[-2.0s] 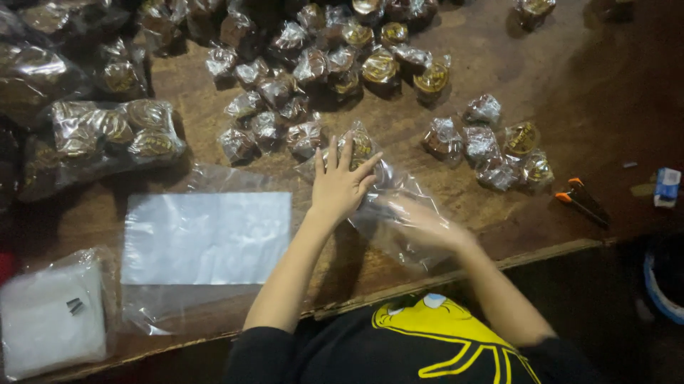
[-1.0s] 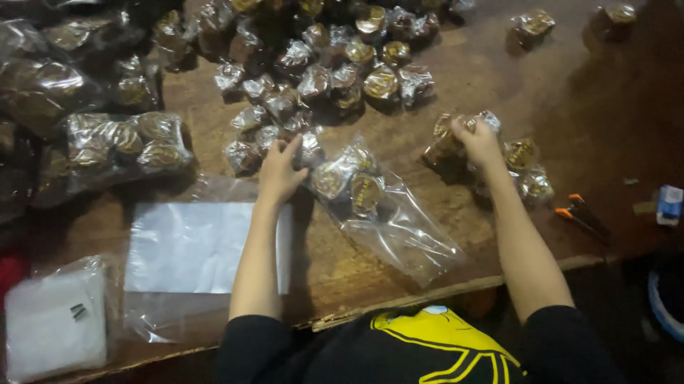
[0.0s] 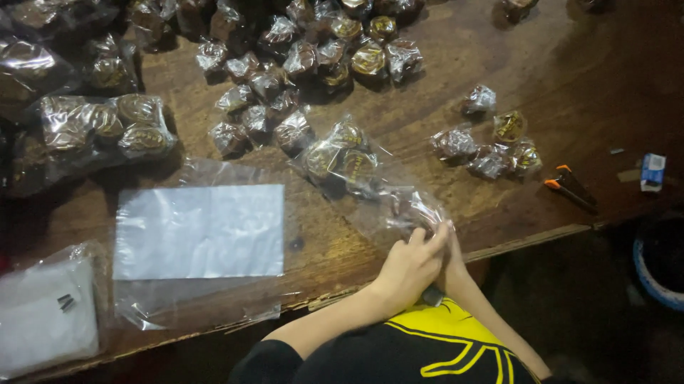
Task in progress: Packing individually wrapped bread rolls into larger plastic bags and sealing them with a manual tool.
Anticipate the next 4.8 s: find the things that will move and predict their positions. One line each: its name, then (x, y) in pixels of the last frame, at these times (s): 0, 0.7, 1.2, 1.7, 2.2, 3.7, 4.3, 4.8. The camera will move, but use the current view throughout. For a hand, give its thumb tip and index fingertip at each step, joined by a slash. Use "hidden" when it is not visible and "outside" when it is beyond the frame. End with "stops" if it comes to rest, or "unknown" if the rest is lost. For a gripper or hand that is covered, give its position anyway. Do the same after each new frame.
wrapped bread roll: (411, 208) (412, 181) (395, 169) (386, 166) stops
wrapped bread roll: (417, 217) (416, 192) hidden hidden hidden hidden hidden hidden
wrapped bread roll: (453, 145) (453, 145) (453, 145) (453, 145) (454, 134) (463, 210) (433, 207) (408, 197)
wrapped bread roll: (293, 132) (293, 132) (293, 132) (293, 132) (289, 142) (450, 225) (425, 219) (403, 208)
left hand: (428, 254)/(438, 240) (413, 213)/(407, 174) (412, 210)/(401, 162) (388, 191)/(394, 180) (302, 149)/(280, 138) (428, 199)/(445, 178) (408, 232)/(408, 220) (413, 248)/(409, 256)
right hand: (442, 214)/(425, 215) (399, 209)/(407, 198) (383, 213)/(397, 194) (478, 209)/(467, 202) (446, 147)/(444, 122) (465, 203)/(447, 190) (435, 200)/(437, 194) (413, 199)/(418, 194)

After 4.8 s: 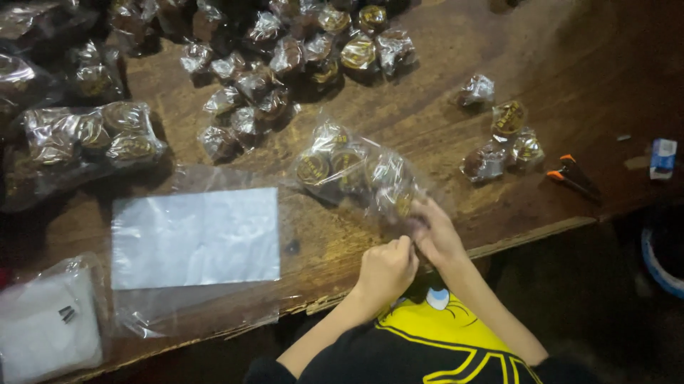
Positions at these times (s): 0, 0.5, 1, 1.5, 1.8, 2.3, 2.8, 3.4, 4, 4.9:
clear plastic packing bag: (361, 181) (353, 185) (358, 191) (361, 181) (357, 181) (349, 175) (352, 170) (340, 165) (346, 189) (349, 178)
wrapped bread roll: (398, 203) (369, 208) (372, 213) (345, 199) (345, 199) hidden hidden hidden hidden hidden
left hand: (408, 250)/(404, 258) (422, 265)/(416, 264) (394, 232)/(365, 192) (413, 247)/(377, 198) (406, 247)/(376, 201) (384, 235)/(351, 193) (344, 190)/(350, 164) (350, 222)/(342, 195) (350, 219)/(324, 177) (332, 187)/(323, 198)
right hand: (406, 200)/(411, 194) (369, 215)/(384, 211) (385, 232)/(397, 225) (394, 204)/(395, 192) (382, 190)/(384, 193) (367, 245)/(358, 208) (390, 190)/(387, 183) (387, 163)/(382, 160) (445, 206)/(435, 192) (379, 156)/(372, 145)

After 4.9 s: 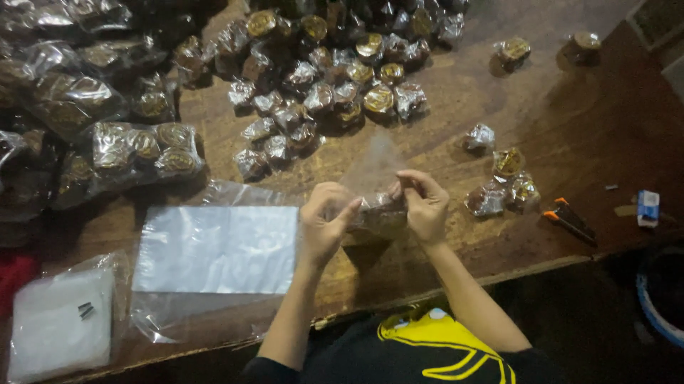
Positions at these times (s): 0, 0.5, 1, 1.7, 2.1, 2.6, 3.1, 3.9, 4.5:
clear plastic packing bag: (374, 197) (366, 214) (368, 222) (390, 232) (393, 239) (395, 240) (405, 239) (408, 234) (408, 234)
black and orange stapler: (569, 220) (569, 220) (569, 220) (569, 220) (569, 220) (569, 220) (569, 220) (569, 220) (474, 222)
left hand: (361, 201)/(352, 210) (378, 181)/(366, 177) (382, 233)/(369, 212) (388, 247)/(383, 211) (387, 243)/(384, 241) (379, 233)/(377, 206) (402, 248)/(394, 247) (399, 249)/(394, 240) (407, 244)/(405, 245)
right hand: (400, 183)/(396, 172) (381, 227)/(371, 218) (374, 207)/(373, 203) (402, 251)/(387, 208) (398, 245)/(411, 242) (410, 243)/(407, 222) (441, 226)/(434, 226) (514, 217)/(505, 199) (486, 210)/(471, 191)

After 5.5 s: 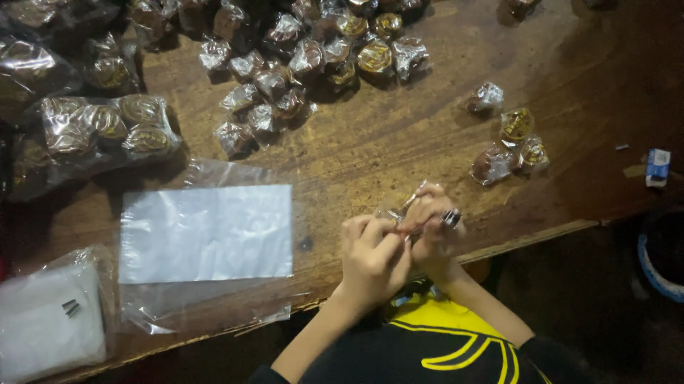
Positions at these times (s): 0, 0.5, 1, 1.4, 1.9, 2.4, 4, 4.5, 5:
clear plastic packing bag: (404, 219) (356, 208) hidden hidden hidden hidden hidden hidden hidden
black and orange stapler: (440, 221) (486, 207) (526, 235) (568, 203) (532, 207) (507, 213) stops
clear plastic packing bag: hidden hidden hidden (223, 233) (260, 215) (248, 225) stops
left hand: (405, 240)/(397, 245) (353, 216)/(342, 215) outside (314, 225)/(281, 205) (363, 252)/(342, 215) (344, 243)/(322, 214) unknown
right hand: (428, 229)/(415, 225) (526, 178)/(493, 182) (551, 208)/(538, 214) (566, 199)/(562, 193) (558, 198)/(548, 194) (520, 122)/(550, 119) unknown

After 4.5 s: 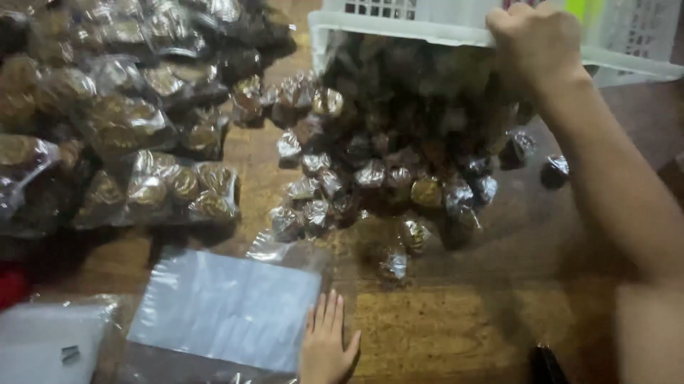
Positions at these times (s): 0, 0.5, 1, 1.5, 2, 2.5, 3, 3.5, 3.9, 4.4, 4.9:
white plastic basket: (481, 37) (414, 32) hidden hidden hidden hidden hidden hidden hidden hidden hidden
clear plastic packing bag: (280, 293) (280, 293) (305, 263) (308, 266) (308, 267) (318, 275) (314, 265) (308, 269) (306, 262) (317, 273) (352, 278)
wrapped bread roll: hidden hidden (354, 258) (349, 244) (414, 243) (452, 254) (403, 293) (376, 213) (359, 242) (397, 307) (372, 273)
wrapped bread roll: hidden hidden (378, 220) (378, 220) (378, 220) (378, 220) (378, 220) (377, 233) (360, 256) (394, 328) (374, 288)
wrapped bread roll: hidden hidden hidden hidden (404, 251) (431, 262) stops
wrapped bread roll: hidden hidden (440, 210) (479, 256) stops
left hand: (360, 332)/(340, 296) (353, 312)/(335, 283) (340, 285)/(342, 256) (336, 299)/(322, 305) (332, 300)/(328, 296) (329, 302)/(331, 296) (333, 300)/(334, 293) (327, 306)/(333, 299) (313, 297)/(319, 289) (365, 300)/(355, 302) (368, 306)/(387, 287)
right hand: (515, 46)/(509, 40) (452, 48)/(448, 33) (434, 222)/(439, 201) (346, 280)/(348, 253) (403, 249)/(420, 229) (444, 261)/(461, 250) (404, 319)/(401, 305) (377, 213)/(391, 217) (351, 263)/(359, 238) (402, 315)/(364, 301) (381, 273)/(373, 241)

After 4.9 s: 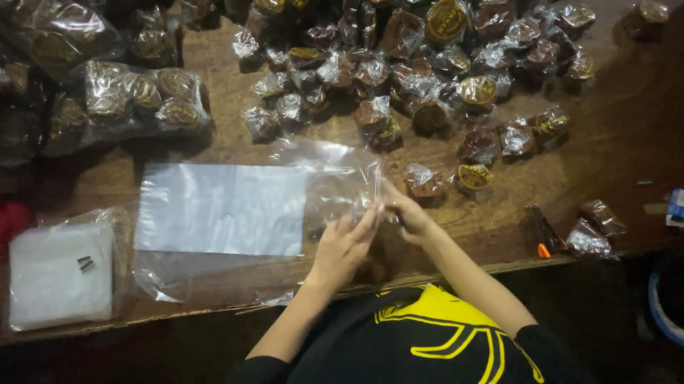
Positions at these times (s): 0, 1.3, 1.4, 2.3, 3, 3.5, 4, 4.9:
clear plastic packing bag: (337, 187) (346, 184) (346, 182) (351, 175) (351, 181) stops
wrapped bread roll: (369, 208) (340, 201) (340, 199) (340, 198) (339, 196) (342, 195) (345, 193) (336, 178)
wrapped bread roll: (424, 181) hidden hidden (420, 213) (514, 152) (394, 245) (385, 204) (369, 182)
wrapped bread roll: (373, 114) (378, 115) (397, 124) (421, 202) (516, 140) (394, 237) (384, 193) (367, 173)
left hand: (362, 233)/(381, 211) (384, 241)/(349, 197) (385, 252)/(352, 198) (365, 227)/(377, 200) (370, 226)/(374, 193) (379, 225)/(385, 198) (401, 227)/(392, 187) (384, 200)/(381, 172)
right hand: (375, 200)/(368, 171) (372, 123)/(372, 101) (406, 118)/(412, 107) (410, 211)/(429, 199) (499, 141)/(533, 130) (395, 241)/(377, 221) (394, 207)/(403, 185) (367, 200)/(372, 193)

